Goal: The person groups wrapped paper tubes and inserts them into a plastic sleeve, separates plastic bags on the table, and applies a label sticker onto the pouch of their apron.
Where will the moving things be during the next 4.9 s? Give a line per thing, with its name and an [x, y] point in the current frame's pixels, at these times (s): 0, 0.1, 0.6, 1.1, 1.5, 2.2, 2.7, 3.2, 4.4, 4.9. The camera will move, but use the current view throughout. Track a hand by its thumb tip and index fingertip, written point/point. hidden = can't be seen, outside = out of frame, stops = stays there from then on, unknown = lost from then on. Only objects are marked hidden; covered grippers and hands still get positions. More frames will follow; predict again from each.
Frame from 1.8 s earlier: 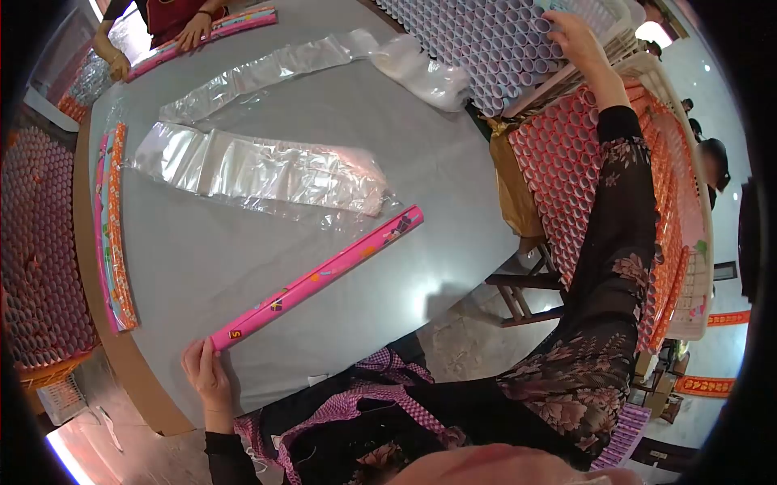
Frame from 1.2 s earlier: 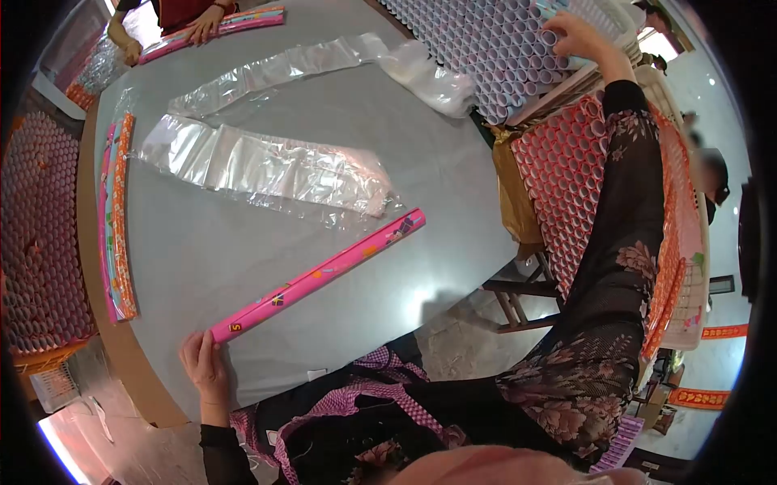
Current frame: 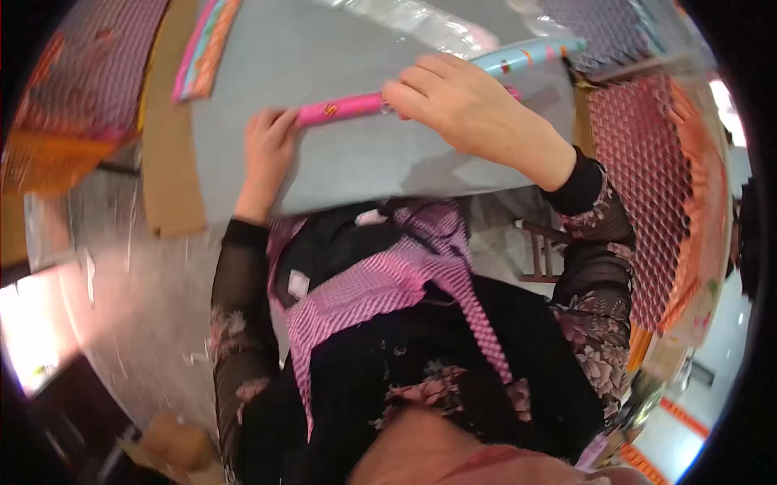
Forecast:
pink wrapped paper tube: [395, 99] [395, 99] [415, 93] [419, 93] [418, 93] [420, 93] [415, 95] [414, 95] [411, 97] [418, 96]
light blue wrapped paper tube: [504, 59] [465, 90] [417, 126] [410, 117] [407, 117] [418, 114] [419, 115] [417, 117] [419, 121] [415, 114]
left hand: [297, 124]/[294, 113] [297, 125]/[295, 114] [303, 117]/[302, 105] [299, 119]/[311, 104] [311, 150]/[316, 105] stops
right hand: [414, 112]/[407, 102] [373, 151]/[366, 141] [321, 162]/[319, 149] [308, 148]/[302, 127] [321, 141]/[307, 126] [330, 141]/[322, 129] [534, 93]/[535, 87] [523, 101]/[521, 101] [525, 133]/[521, 113] [518, 112]/[520, 95]

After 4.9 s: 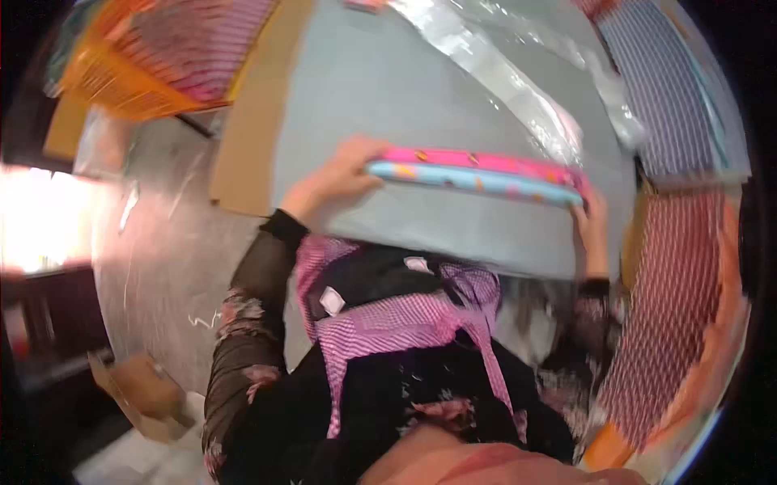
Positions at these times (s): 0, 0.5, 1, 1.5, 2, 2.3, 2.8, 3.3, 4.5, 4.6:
pink wrapped paper tube: [488, 161] [478, 163] [483, 162] [483, 162] [477, 165] [468, 159] [426, 149] [403, 151] [426, 148] [425, 148]
light blue wrapped paper tube: [478, 181] [462, 180] [477, 183] [474, 183] [471, 184] [462, 179] [427, 168] [405, 168] [430, 168] [428, 167]
right hand: [574, 204]/[579, 187] [561, 194]/[569, 162] unknown

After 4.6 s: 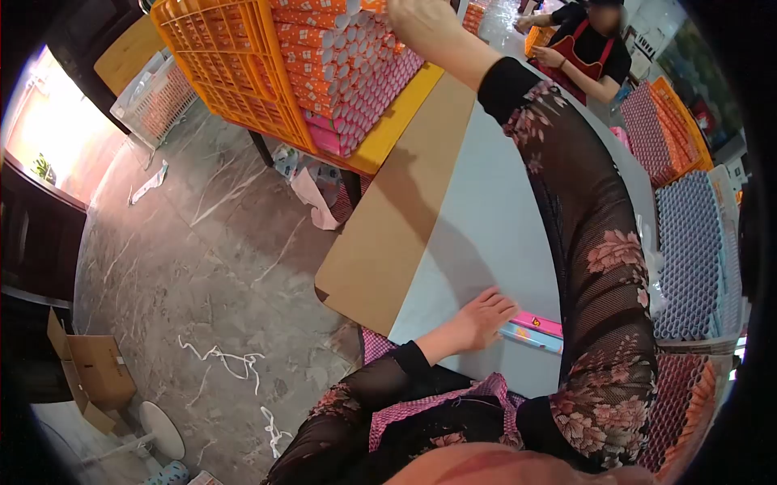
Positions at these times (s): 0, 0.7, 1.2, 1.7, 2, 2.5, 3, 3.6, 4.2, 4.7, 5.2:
pink wrapped paper tube: [552, 327] [571, 340] [571, 336] [570, 336] [570, 336] [573, 340] [575, 343] [575, 345] [573, 341] [581, 353] [571, 349]
light blue wrapped paper tube: [550, 343] [561, 353] [560, 348] [560, 348] [561, 350] [564, 354] [565, 356] [565, 355] [564, 353] [576, 362] [564, 359]
orange floral wrapped paper tube: [342, 4] [584, 250] [551, 389] [542, 370] [540, 357] [540, 353] [550, 362] [552, 366] [559, 368] [563, 373] [558, 370]
left hand: [497, 336]/[518, 308] [496, 335]/[519, 311] [492, 328]/[516, 302] [493, 327]/[515, 302] [495, 329]/[514, 305] [490, 340]/[523, 311] [484, 360]/[524, 315] [495, 356]/[528, 323] [497, 354]/[525, 319] [494, 357]/[517, 316] [500, 346]/[523, 311]
right hand: outside [595, 345]/[604, 320] [574, 452]/[579, 437] [582, 419]/[585, 405] [589, 397]/[592, 380] [590, 383]/[594, 376] [591, 376]/[596, 368] [589, 376]/[600, 367] [571, 375]/[587, 361] [536, 379]/[560, 335] [529, 358]/[549, 326]

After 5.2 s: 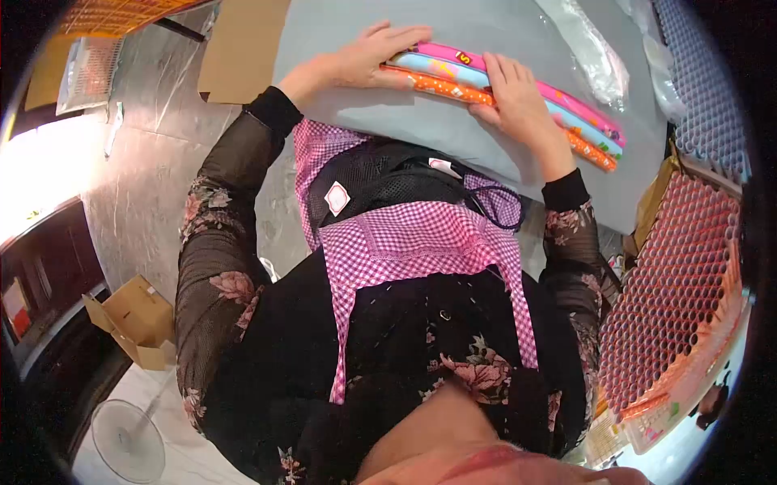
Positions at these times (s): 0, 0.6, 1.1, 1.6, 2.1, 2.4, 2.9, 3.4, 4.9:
pink wrapped paper tube: [534, 86] [532, 84] [533, 86] [532, 85] [548, 90] [548, 93] [573, 105] [581, 112] [582, 111]
light blue wrapped paper tube: [529, 102] [526, 99] [526, 99] [527, 100] [541, 106] [543, 107] [567, 118] [573, 125] [575, 124]
orange floral wrapped paper tube: [516, 110] [513, 112] [515, 113] [519, 113] [528, 120] [538, 123] [562, 132] [566, 138] [567, 140]
clear plastic sleeve: [571, 24] [571, 24] [571, 24] [571, 24] [571, 24] [571, 24] [571, 24] outside outside
left hand: [409, 79]/[427, 30] [350, 35]/[367, 11] unknown
right hand: [476, 105]/[487, 53] [476, 107]/[490, 52] [476, 112]/[488, 51] [476, 111]/[486, 52] [478, 114]/[490, 57] [454, 106]/[470, 52] [485, 97]/[497, 71] [502, 97]/[497, 78] [497, 104]/[511, 62]

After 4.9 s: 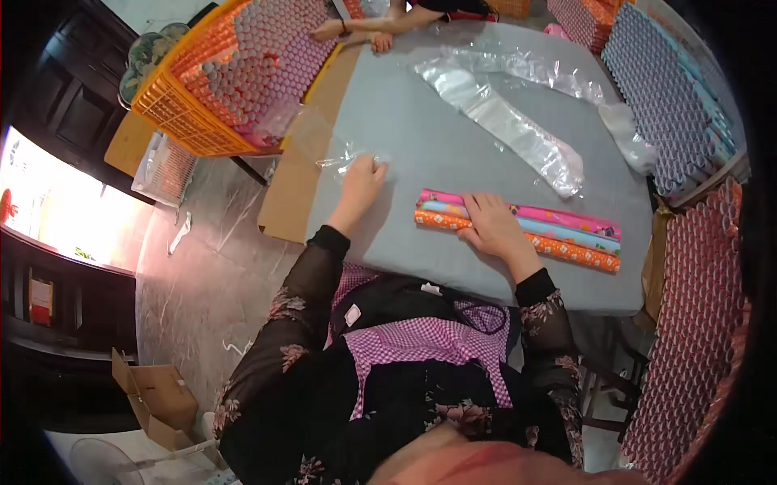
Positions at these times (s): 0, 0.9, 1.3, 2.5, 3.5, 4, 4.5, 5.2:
pink wrapped paper tube: [532, 213] [528, 211] [528, 211] [527, 210] [524, 207] [523, 205] [519, 204] [502, 207]
light blue wrapped paper tube: [529, 227] [526, 223] [526, 224] [526, 223] [522, 219] [521, 217] [517, 215] [501, 219]
orange floral wrapped paper tube: [526, 242] [521, 239] [521, 239] [521, 237] [517, 232] [516, 230] [511, 228] [494, 232]
clear plastic sleeve: [322, 143] [379, 156] [381, 146] [383, 146] [369, 138] [359, 154] [345, 183] [346, 185]
left hand: [383, 163]/[371, 169] [448, 186]/[442, 184] [432, 162]/[427, 163] [428, 173]/[427, 168] [403, 178]/[405, 159] [405, 195]/[405, 179] [408, 201]/[406, 181] [404, 195]/[403, 180]
right hand: [463, 233]/[466, 195] [462, 233]/[464, 192] [463, 232]/[462, 196] [463, 231]/[460, 192] [463, 220]/[462, 189] [460, 217]/[460, 186] [455, 213]/[454, 183] [436, 216]/[437, 185]

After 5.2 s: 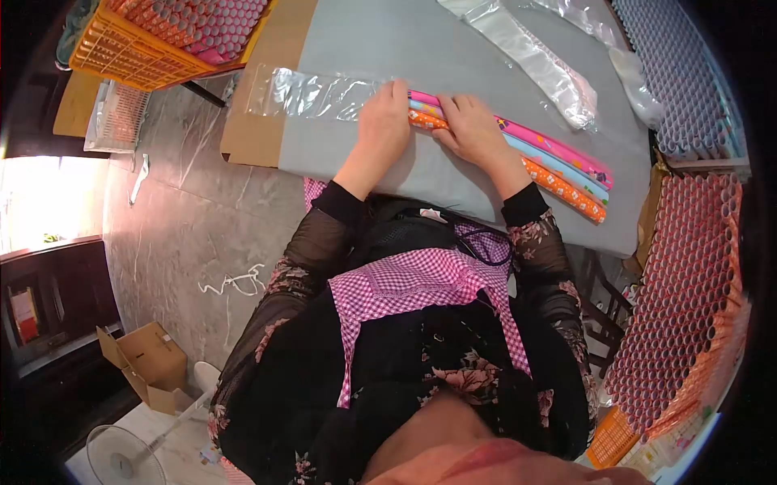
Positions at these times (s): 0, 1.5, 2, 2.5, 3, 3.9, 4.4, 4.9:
light blue wrapped paper tube: [514, 143] [506, 144] stops
orange floral wrapped paper tube: [505, 155] [498, 157] stops
clear plastic sleeve: [325, 96] [331, 101] [329, 100] [333, 98] [334, 96] [335, 82] stops
left hand: [402, 106]/[402, 88] [432, 106]/[435, 90] [429, 111]/[430, 103] [434, 111]/[433, 101] [440, 115]/[440, 110] [419, 117]/[409, 116] [430, 104]/[418, 106] [430, 106]/[428, 104]
right hand: [438, 131]/[441, 97] [438, 122]/[436, 91] [472, 159]/[484, 109] [524, 186]/[538, 141] [519, 189]/[532, 147] stops

